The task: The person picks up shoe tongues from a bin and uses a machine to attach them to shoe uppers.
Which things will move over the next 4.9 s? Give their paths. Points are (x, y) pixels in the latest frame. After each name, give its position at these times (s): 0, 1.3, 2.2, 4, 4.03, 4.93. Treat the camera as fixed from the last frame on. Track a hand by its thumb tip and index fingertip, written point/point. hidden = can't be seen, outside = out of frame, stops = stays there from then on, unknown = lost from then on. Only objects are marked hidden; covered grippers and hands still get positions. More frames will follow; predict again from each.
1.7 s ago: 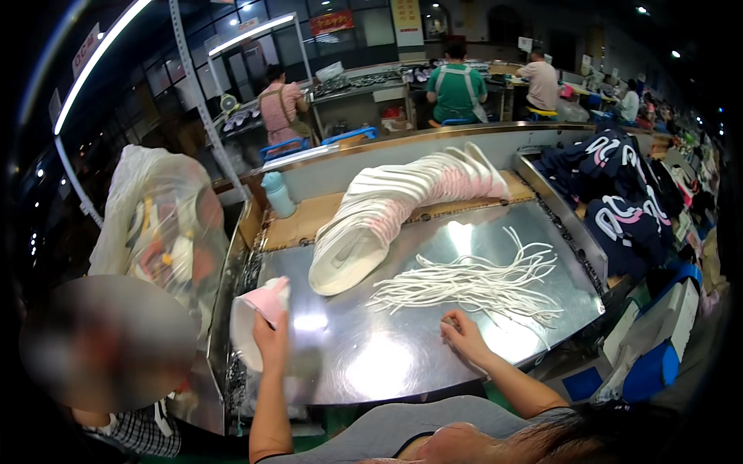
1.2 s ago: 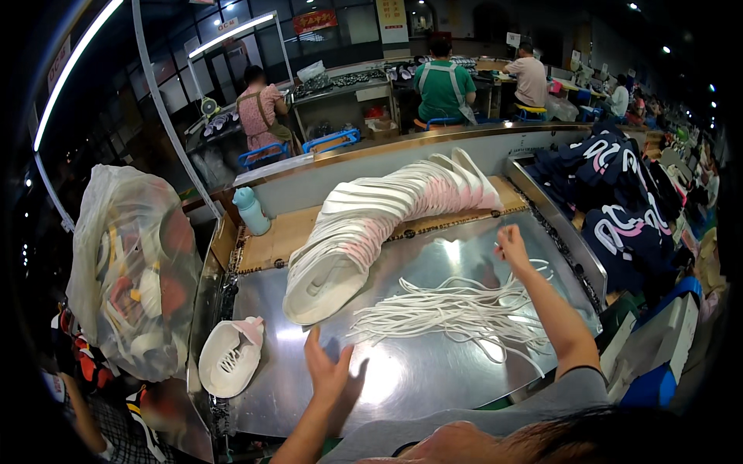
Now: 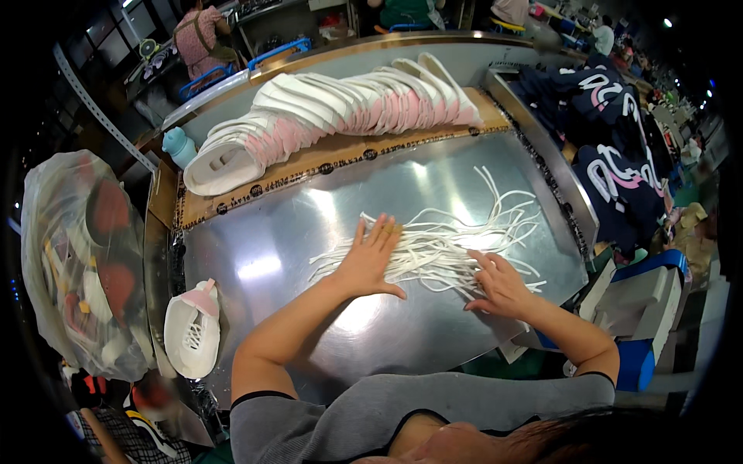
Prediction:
pink and white shoe upper: (193, 331) (193, 331) (258, 278) (188, 329) stops
bundle of white shoelaces: (430, 253) (350, 171) stops
pink plastic basket: hidden hidden outside (530, 454) (531, 457) outside
wooden drawer: hidden hidden (484, 333) (523, 363) stops
left hand: (403, 297)/(396, 226) (287, 308)/(248, 287) (278, 295)/(255, 275) (437, 446)/(452, 441) (440, 447)/(454, 441) outside
right hand: (470, 311)/(482, 279) (537, 242)/(540, 230) (519, 319)/(517, 314) (496, 446)/(493, 442) (499, 449)/(496, 445) outside

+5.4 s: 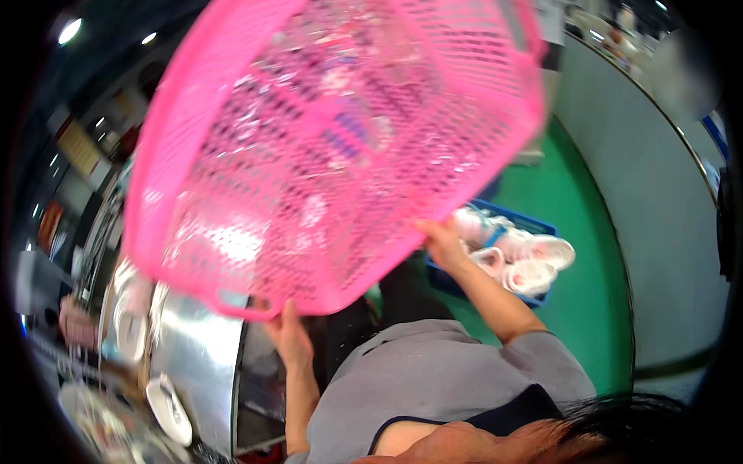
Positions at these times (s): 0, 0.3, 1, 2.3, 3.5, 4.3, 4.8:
pink plastic basket: (331, 145) (334, 148) (177, 266) outside (408, 455) stops
wooden drawer: (321, 222) (321, 222) (321, 222) (321, 222) (321, 222) (332, 234) (319, 239)
left hand: (295, 299)/(268, 280) (322, 278)/(312, 264) (236, 358)/(208, 354) outside (420, 427)/(416, 429) (394, 414)/(395, 409) (361, 373)/(362, 368)
right hand: (422, 223)/(421, 200) (453, 220)/(450, 204) (291, 207)/(279, 194) (396, 456)/(388, 460) (380, 311)/(368, 309) (344, 247)/(339, 244) (418, 256)/(417, 253)

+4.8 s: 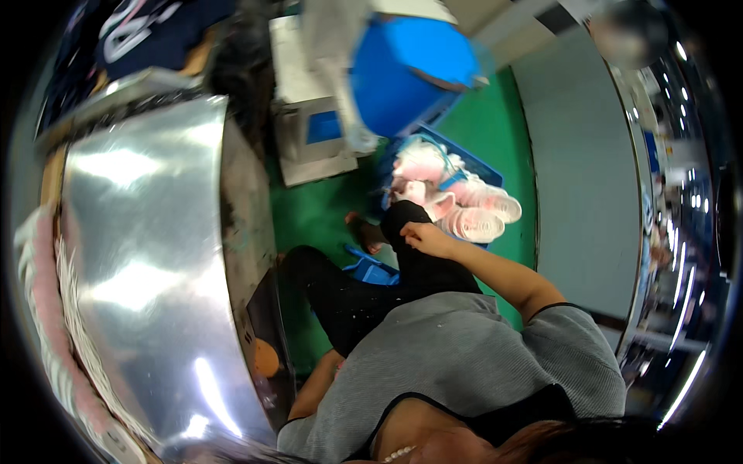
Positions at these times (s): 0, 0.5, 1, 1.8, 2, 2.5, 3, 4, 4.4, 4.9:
blue tool with cord: (450, 180) (450, 180) (452, 176) (407, 106) (402, 108) (402, 108) (402, 108) hidden hidden hidden
blue crate of pink shoe uppers: (443, 191) (443, 191) (443, 191) (443, 191) (443, 191) (437, 186) (427, 179) (434, 167) stops
pink and white shoe upper: (439, 206) (439, 206) (439, 206) (439, 206) (439, 206) (439, 206) (412, 202) (487, 238) (480, 234) (477, 235)
thick stack of shoe uppers: (478, 195) (478, 195) (478, 195) (478, 195) (478, 195) (478, 195) (478, 195) (478, 195) (478, 195) (450, 205)
left hand: (339, 347)/(332, 337) (304, 333)/(295, 319) (342, 287)/(337, 272) (384, 208)/(382, 201) (378, 204)/(369, 196) (373, 199)/(370, 188) (368, 162)/(368, 153) (387, 162)/(389, 147) (436, 186)/(436, 175) (437, 175)/(445, 158)
right hand: (409, 239)/(403, 232) (461, 208)/(460, 202) (446, 188)/(455, 174) (416, 114)/(414, 108) (415, 149)/(414, 139) (441, 202)/(446, 188) (427, 206)/(427, 209) (481, 219)/(478, 214) (472, 222)/(473, 205) (464, 220)/(465, 202)

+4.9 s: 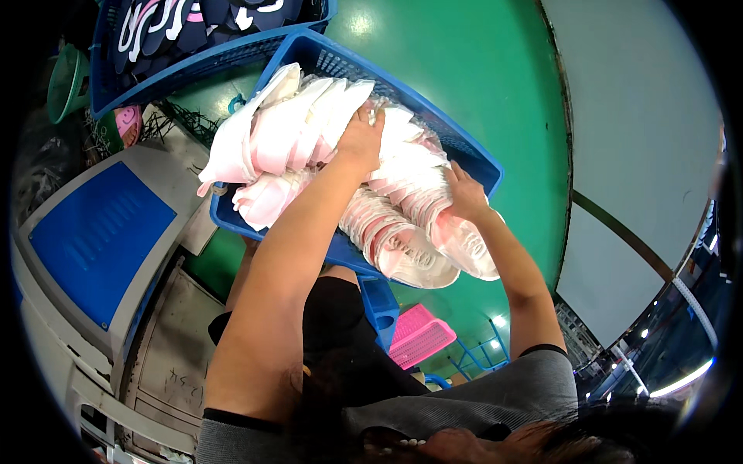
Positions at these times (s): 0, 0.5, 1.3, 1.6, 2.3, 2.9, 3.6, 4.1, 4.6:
pink and white shoe upper: (470, 244) (510, 269) hidden hidden hidden hidden hidden hidden hidden
thick stack of shoe uppers: (418, 186) (468, 191) outside (377, 422) (303, 409) (266, 390) (279, 443) (294, 419) (302, 433)
left hand: (371, 155)/(377, 110) (427, 193)/(446, 140) unknown
right hand: (448, 206)/(445, 171) (506, 225)/(502, 195) (437, 445)/(418, 445) (406, 445)/(384, 441) (326, 426)/(302, 411) (296, 404)/(265, 382) (263, 416)/(245, 391) (283, 399)/(260, 385) outside/(211, 459)

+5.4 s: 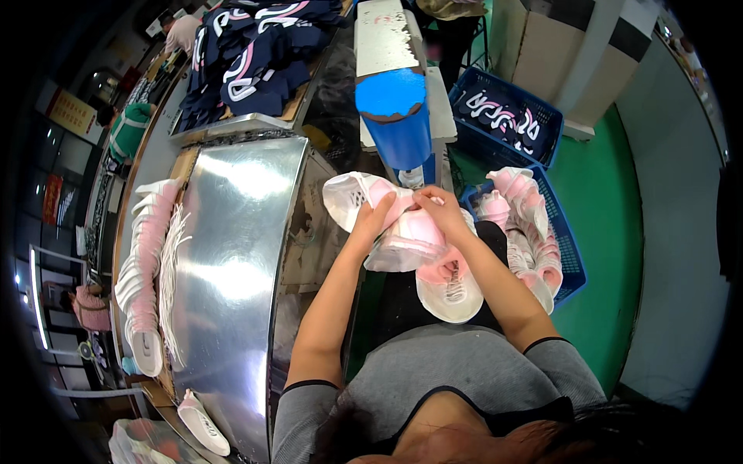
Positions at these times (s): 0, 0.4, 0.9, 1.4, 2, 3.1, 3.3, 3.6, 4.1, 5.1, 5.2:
small stack of shoe uppers: (383, 218) (405, 216) (379, 241) (369, 210) (395, 217) (224, 185) stops
pink and white shoe upper: hidden hidden hidden hidden hidden (381, 211) (378, 199) (391, 201) (180, 241) (203, 205) (203, 205)
left hand: (391, 196)/(395, 195) (384, 168)/(394, 170) (416, 231)/(412, 225) (393, 201)/(386, 193) (364, 176)/(372, 173) (405, 205)/(405, 200) (398, 192)/(399, 192) (387, 171)/(396, 171) (218, 220)/(221, 217) (395, 218)/(409, 213) (402, 222)/(408, 214)
right hand: (416, 198)/(414, 201) (423, 174)/(422, 182) (432, 190)/(422, 202) (417, 194)/(421, 192) (421, 174)/(419, 178) (424, 192)/(426, 196) (417, 188)/(420, 192) (422, 175)/(423, 181) (452, 261)/(449, 243) (415, 231)/(436, 197) (435, 209)/(436, 195)

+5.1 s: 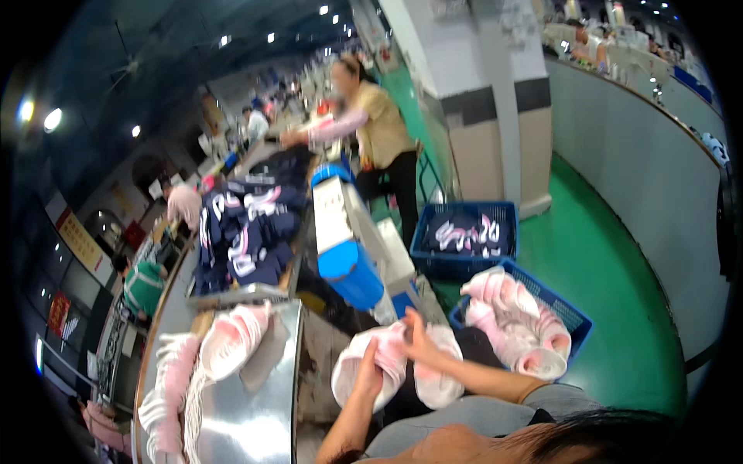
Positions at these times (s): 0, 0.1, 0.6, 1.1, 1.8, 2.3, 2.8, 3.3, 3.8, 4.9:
small stack of shoe uppers: (369, 365) (370, 360) (376, 343) (395, 347) (341, 333) (374, 338) (204, 376) (247, 359) stops
small stack of shoe uppers: hidden hidden hidden hidden hidden hidden hidden hidden (377, 358) (404, 350)
left hand: (370, 339)/(383, 334) (378, 341)/(384, 336) (371, 319)/(376, 320) (357, 310)/(367, 306) (368, 325)/(363, 318) (358, 314)/(366, 310) (211, 339)/(210, 340) (243, 333)/(240, 331) (391, 333)/(401, 328) (363, 308)/(374, 306)
right hand: (390, 346)/(401, 317) (405, 326)/(403, 316) (389, 321)/(393, 320) (393, 300)/(395, 306) (389, 315)/(392, 317) (393, 300)/(396, 306) (444, 355)/(434, 335) (451, 350)/(441, 334) (410, 340)/(412, 307) (388, 303)/(389, 306)

